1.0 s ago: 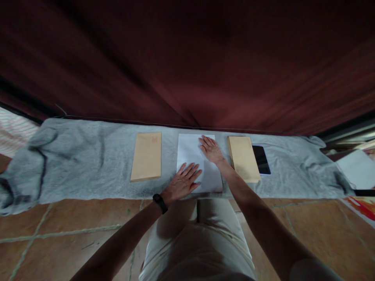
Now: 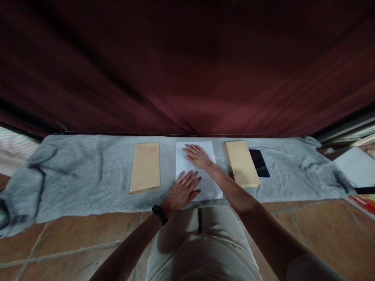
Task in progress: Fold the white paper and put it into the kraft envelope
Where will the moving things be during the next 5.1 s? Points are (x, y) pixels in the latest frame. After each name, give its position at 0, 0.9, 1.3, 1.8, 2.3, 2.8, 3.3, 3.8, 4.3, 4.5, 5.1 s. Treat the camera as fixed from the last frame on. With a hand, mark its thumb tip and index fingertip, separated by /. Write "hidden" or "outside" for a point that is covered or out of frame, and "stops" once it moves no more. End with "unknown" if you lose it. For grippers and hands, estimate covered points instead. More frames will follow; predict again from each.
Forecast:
white paper sheet: (197, 169) (197, 169) (197, 169) (197, 169) (197, 169) (198, 174) (200, 177) (198, 172) (199, 167) stops
left hand: (199, 193)/(202, 180) (198, 193)/(202, 179) (193, 193)/(196, 181) (186, 204)/(190, 190) (186, 201)/(191, 187) (186, 202)/(192, 198) (179, 205)/(189, 197) (183, 185)/(183, 183) (182, 170)/(179, 173) (181, 168)/(178, 170) (180, 168)/(178, 175)
right hand: (187, 157)/(183, 151) (203, 176)/(202, 165) (212, 186)/(211, 174) (214, 198)/(212, 185) (213, 198)/(210, 186) (219, 199)/(210, 192) (216, 204)/(208, 196) (219, 186)/(216, 187) (218, 174)/(217, 177) (217, 171)/(218, 174) (215, 168)/(216, 171)

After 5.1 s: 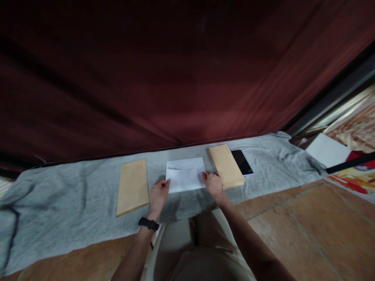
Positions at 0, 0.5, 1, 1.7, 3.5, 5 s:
left hand: (169, 180)/(168, 188) (169, 178)/(167, 182) (169, 177)/(166, 179) (168, 174)/(167, 176) stops

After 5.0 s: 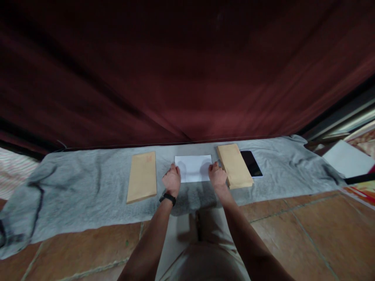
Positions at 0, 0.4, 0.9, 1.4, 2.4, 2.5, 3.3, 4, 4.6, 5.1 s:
white paper sheet: (194, 169) (193, 168) (193, 168) (193, 167) (194, 184) (194, 183) (193, 170) stops
left hand: (177, 169)/(174, 169) (176, 169)/(173, 168) (176, 169)/(173, 168) (176, 170)/(175, 172) (170, 205)/(185, 199) (172, 203)/(183, 199) (175, 176)/(173, 179) (175, 169)/(172, 170) stops
right hand: (213, 167)/(216, 166) (204, 169)/(206, 163) (197, 174)/(199, 166) unknown

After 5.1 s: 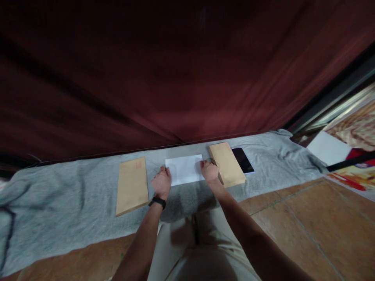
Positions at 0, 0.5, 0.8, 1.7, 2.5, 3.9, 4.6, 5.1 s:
white paper sheet: (185, 170) (184, 170) (184, 170) (185, 170) (185, 171) (185, 170) (186, 167) (191, 156)
left hand: (167, 170)/(163, 172) (167, 170)/(163, 172) (167, 170)/(163, 171) (168, 170)/(164, 171) (187, 182)/(188, 171) (173, 174)/(169, 166) (171, 173)/(169, 176) (181, 164)/(181, 164)
right hand: (202, 163)/(206, 166) (202, 164)/(200, 158) (198, 168)/(198, 161) (193, 175)/(193, 166) (191, 173)/(190, 165) (192, 172)/(194, 162) (193, 170)/(194, 162) (195, 167)/(191, 158)

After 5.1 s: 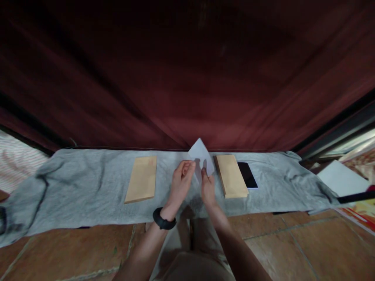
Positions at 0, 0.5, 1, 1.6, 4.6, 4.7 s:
white paper sheet: (200, 160) (193, 175) (191, 177) stops
left hand: (190, 165)/(190, 166) (182, 181)/(179, 174) (177, 181)/(174, 171) (199, 181)/(200, 175) (190, 191)/(196, 184) (190, 192)/(195, 184)
right hand: (202, 171)/(199, 163) (205, 177)/(200, 176) (200, 188)/(198, 178) (194, 191)/(191, 180) (204, 188)/(197, 181) (203, 187)/(198, 179)

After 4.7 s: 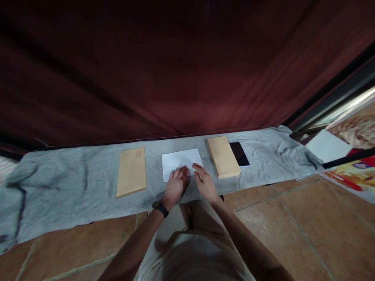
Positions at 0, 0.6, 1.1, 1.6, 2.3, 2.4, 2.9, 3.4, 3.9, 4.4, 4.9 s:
left hand: (183, 179)/(188, 170) (182, 178)/(180, 167) (182, 167)/(179, 158) (177, 168)/(176, 159) (175, 163)/(170, 155) (174, 163)/(169, 155) (187, 169)/(185, 159) (177, 179)/(176, 169) (182, 183)/(185, 174) (181, 184)/(183, 176) (179, 175)/(181, 166)
right hand: (195, 172)/(189, 165) (195, 181)/(196, 169) (194, 181)/(195, 170) (179, 164)/(177, 158) (191, 163)/(192, 155) (193, 163)/(193, 155) (193, 163)/(193, 155) (193, 163)/(193, 155) (193, 161)/(192, 153) (178, 170)/(175, 164) (184, 164)/(183, 156)

